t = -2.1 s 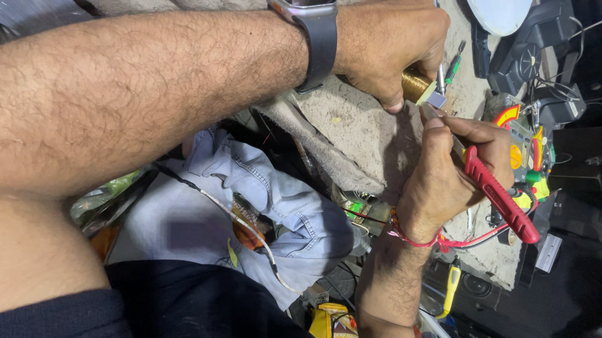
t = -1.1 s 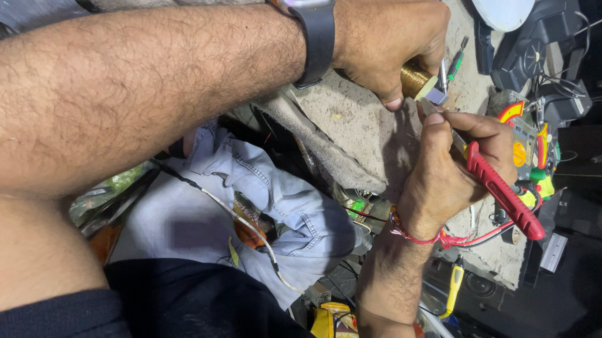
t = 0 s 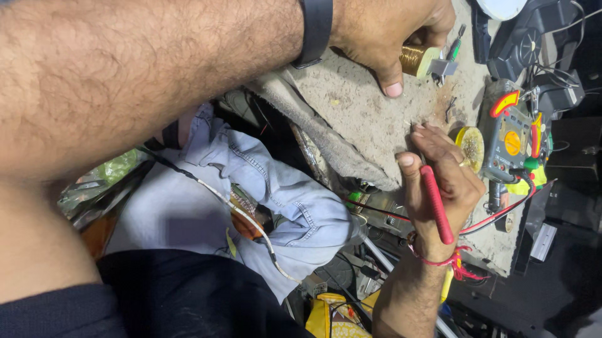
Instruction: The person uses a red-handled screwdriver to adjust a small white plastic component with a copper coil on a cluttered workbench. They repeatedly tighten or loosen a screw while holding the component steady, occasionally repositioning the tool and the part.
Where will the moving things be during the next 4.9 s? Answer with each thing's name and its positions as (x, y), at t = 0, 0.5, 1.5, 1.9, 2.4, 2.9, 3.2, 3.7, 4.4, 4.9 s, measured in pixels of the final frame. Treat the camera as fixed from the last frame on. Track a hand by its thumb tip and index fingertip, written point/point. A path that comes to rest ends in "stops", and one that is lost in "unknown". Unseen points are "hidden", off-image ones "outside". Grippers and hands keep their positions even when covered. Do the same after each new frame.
red-handled blade tool: (431, 186) (494, 197) (449, 167) (442, 163) (468, 171) (462, 168) (462, 166) (465, 162) (469, 160) (474, 157)
left hand: (394, 95)/(436, 46) (400, 99)/(441, 40) (398, 103)/(428, 43) (398, 104)/(426, 43) (396, 106)/(413, 47) (395, 108)/(426, 54) (397, 109)/(423, 52) (399, 107)/(421, 53) (400, 107)/(420, 53) (395, 107)/(416, 51)
right hand: (397, 149)/(413, 138) (469, 148)/(485, 146) (433, 107)/(448, 101) (436, 107)/(447, 103) (450, 110)/(468, 110) (441, 110)/(453, 104) (442, 108)/(452, 102) stops

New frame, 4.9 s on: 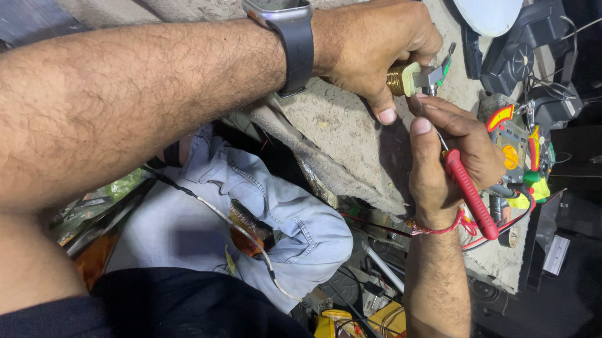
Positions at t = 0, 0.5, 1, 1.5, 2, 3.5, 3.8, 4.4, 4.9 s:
red-handled blade tool: (457, 167) (464, 165) (483, 158) (489, 161) (495, 160) (492, 183) (478, 174) (474, 176) (483, 167)
left hand: (382, 122)/(396, 68) (384, 122)/(396, 70) (385, 125)/(400, 74) (385, 124)/(401, 75) (387, 116)/(423, 57) (391, 109)/(413, 69) (390, 110)/(412, 72) (387, 114)/(418, 71) (389, 118)/(416, 78)
right hand: (423, 117)/(430, 114) (427, 116)/(436, 111) (434, 120)/(442, 112) (437, 129)/(444, 120) (451, 131)/(446, 122) (456, 139)/(456, 134) (439, 127)/(447, 117) (432, 125)/(439, 125) (434, 122)/(435, 118)

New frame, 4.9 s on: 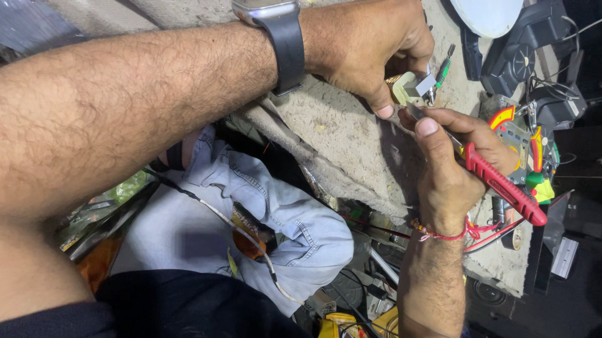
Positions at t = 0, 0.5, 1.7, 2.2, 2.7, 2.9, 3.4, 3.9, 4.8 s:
red-handled blade tool: (478, 164) (471, 176) (507, 144) (490, 152) (487, 152) (491, 145) (496, 141) (490, 143) (491, 143)
copper coil on white plastic bobbin with metal core: (407, 87) (407, 68) (408, 74) (410, 77) (407, 81) (407, 83) (405, 83) stops
left hand: (383, 118)/(408, 78) (389, 106)/(415, 70) (396, 107)/(406, 64) (394, 110)/(408, 67) (391, 112)/(406, 66) (391, 112)/(406, 65) (388, 116)/(405, 65) (387, 112)/(399, 69) (389, 110)/(402, 70)
right hand: (427, 121)/(429, 117) (432, 126)/(442, 122) (450, 104)/(466, 103) (435, 102)/(453, 102) (433, 103)/(450, 101) (434, 100)/(450, 100) (433, 101)/(451, 102) (428, 103)/(445, 102) (430, 103)/(447, 103)

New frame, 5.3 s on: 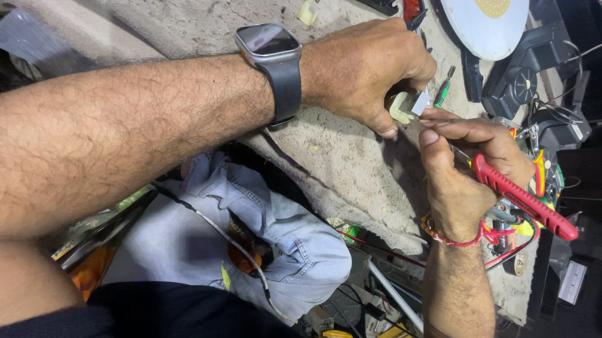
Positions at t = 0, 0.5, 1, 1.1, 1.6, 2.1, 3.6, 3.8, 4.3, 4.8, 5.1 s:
red-handled blade tool: (489, 175) (499, 173) (492, 173) (489, 179) (488, 178) (479, 181) (465, 195) (478, 198) (449, 149) (441, 172) (460, 171)
copper coil on white plastic bobbin with metal core: (404, 105) (408, 105) (407, 104) (408, 104) (416, 94) (413, 97) (417, 98) (415, 95) (409, 88) (427, 108) (455, 143)
left hand: (390, 135)/(400, 89) (389, 140)/(403, 90) (389, 139)/(408, 89) (390, 138)/(407, 90) (403, 131)/(408, 90) (398, 131)/(410, 90) (401, 132)/(410, 90) (405, 133)/(416, 91) (397, 123)/(400, 84) (416, 143)/(430, 105) (441, 178)/(450, 141)
right hand: (431, 127)/(451, 130) (439, 125)/(457, 129) (432, 127)/(451, 129) (432, 126)/(450, 129) (440, 119)/(458, 124) (434, 126)/(454, 129) (430, 127)/(447, 136) (447, 125)/(465, 129) (411, 121)/(420, 108) (413, 148)/(426, 130) (447, 122)/(464, 108)

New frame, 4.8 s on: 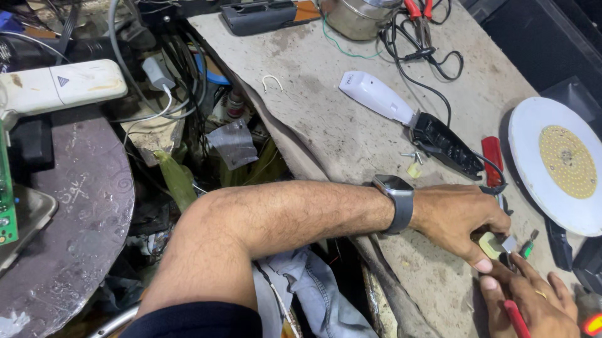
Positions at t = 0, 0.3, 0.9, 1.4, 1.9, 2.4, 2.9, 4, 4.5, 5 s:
red-handled blade tool: (515, 314) (535, 315) (584, 319) outside (587, 324) (563, 319) (563, 317) (547, 316) (560, 317) (563, 320)
copper coil on white plastic bobbin with metal core: (493, 244) (519, 277) (504, 249) (495, 240) (496, 239) (493, 241) (490, 243) (491, 241) (488, 244) (484, 244)
left hand: (484, 269)/(496, 243) (507, 303)/(515, 275) (488, 270)/(513, 249) (483, 262)/(503, 239) (481, 262)/(483, 235) (480, 264)/(483, 236) (474, 266)/(490, 238) (478, 263)/(478, 236) (475, 266)/(495, 240) (467, 266)/(489, 240)
right hand: (485, 282)/(497, 268) (516, 264)/(532, 256) outside (578, 275)/(580, 269) (515, 268)/(536, 274) (504, 258)/(521, 266) (500, 259)/(515, 264) (498, 256)/(513, 265) (499, 261)/(511, 262) (501, 265)/(516, 268)

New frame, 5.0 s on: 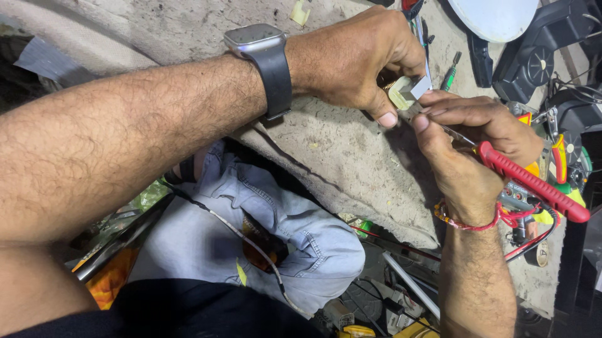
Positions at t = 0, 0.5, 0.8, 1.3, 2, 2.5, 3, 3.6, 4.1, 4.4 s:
red-handled blade tool: (495, 159) (476, 165) (491, 157) (478, 164) (476, 166) (480, 165) (488, 159) (486, 162) (480, 165) (481, 167)
right hand: (425, 114)/(442, 112) (413, 117)/(428, 115) (419, 116)/(435, 113) (413, 116)/(427, 116) (412, 117)/(427, 117) (415, 115)/(429, 114) (420, 116)/(437, 117) (418, 116)/(432, 114) (417, 120)/(430, 119) (414, 121)/(428, 116)

